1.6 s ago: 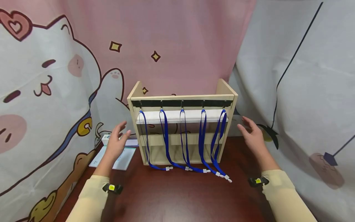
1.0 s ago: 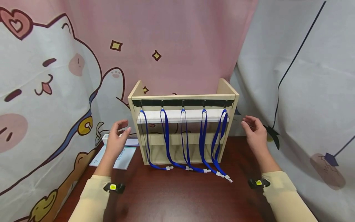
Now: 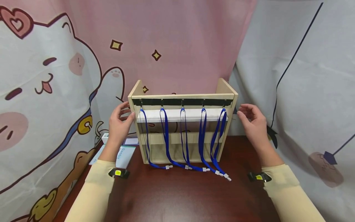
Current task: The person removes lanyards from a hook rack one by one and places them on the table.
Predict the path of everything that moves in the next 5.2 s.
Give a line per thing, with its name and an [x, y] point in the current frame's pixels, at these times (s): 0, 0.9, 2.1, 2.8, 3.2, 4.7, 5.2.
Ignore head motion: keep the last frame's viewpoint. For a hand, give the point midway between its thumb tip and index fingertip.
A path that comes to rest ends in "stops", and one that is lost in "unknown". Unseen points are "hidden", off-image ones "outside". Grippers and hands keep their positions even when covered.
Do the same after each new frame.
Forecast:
blue lanyard with white clip: [216, 144] [216, 145] [234, 136] [253, 117] [254, 111] [247, 124] [241, 136]
left hand: [135, 107] [138, 97] stops
right hand: [245, 109] [230, 111] [253, 95] [273, 77] [272, 74] [262, 97] [255, 108]

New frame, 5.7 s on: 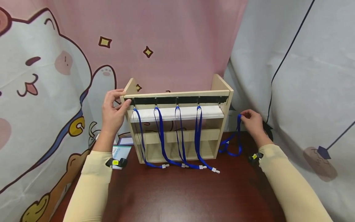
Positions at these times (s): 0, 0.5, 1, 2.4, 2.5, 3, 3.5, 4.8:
blue lanyard with white clip: [234, 143] [230, 143] [227, 143] stops
right hand: [246, 115] [241, 126] [237, 134] [240, 127] [241, 124] [225, 119] [207, 111] [210, 103]

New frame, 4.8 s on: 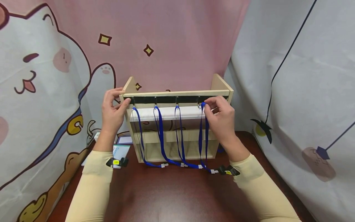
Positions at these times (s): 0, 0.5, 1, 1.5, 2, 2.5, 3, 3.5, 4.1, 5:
blue lanyard with white clip: [204, 139] [212, 135] [228, 128] [253, 122] [268, 116] [270, 125] [266, 131] [258, 138] [247, 147] [243, 152]
right hand: [210, 103] [227, 93] [247, 82] [279, 72] [294, 73] [295, 83] [291, 96] [285, 105] [276, 117] [261, 135]

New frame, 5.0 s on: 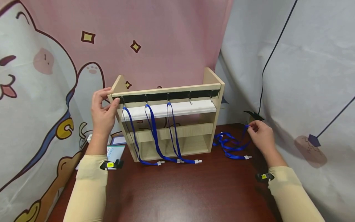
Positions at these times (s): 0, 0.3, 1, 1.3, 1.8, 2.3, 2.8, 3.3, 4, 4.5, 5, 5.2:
right hand: [254, 127] [252, 133] [247, 142] [245, 143] [243, 141] [241, 128] [208, 120] [176, 110] [172, 105] [176, 103] [179, 102] [184, 100]

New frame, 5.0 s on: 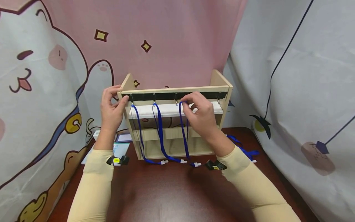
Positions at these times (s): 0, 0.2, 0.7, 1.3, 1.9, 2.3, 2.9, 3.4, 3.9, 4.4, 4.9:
blue lanyard with white clip: [185, 137] [187, 136] [201, 136] [226, 130] [257, 130] [272, 130] [277, 133] [265, 142] [240, 150] [231, 154] [231, 160]
right hand: [187, 101] [192, 100] [212, 91] [245, 87] [281, 84] [299, 83] [303, 87] [272, 100] [252, 110] [251, 120] [249, 137]

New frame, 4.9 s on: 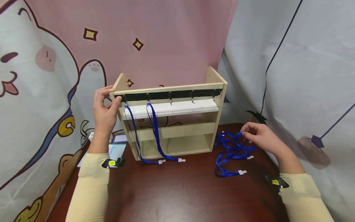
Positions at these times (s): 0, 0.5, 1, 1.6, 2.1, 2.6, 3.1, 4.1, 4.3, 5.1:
blue lanyard with white clip: [158, 138] [158, 138] [158, 138] [158, 138] [158, 138] [158, 138] [158, 138] [156, 140] [157, 139] [176, 130]
right hand: [246, 134] [239, 147] [234, 153] [232, 152] [227, 142] [183, 125] [153, 109] [155, 106] [157, 105] [191, 86]

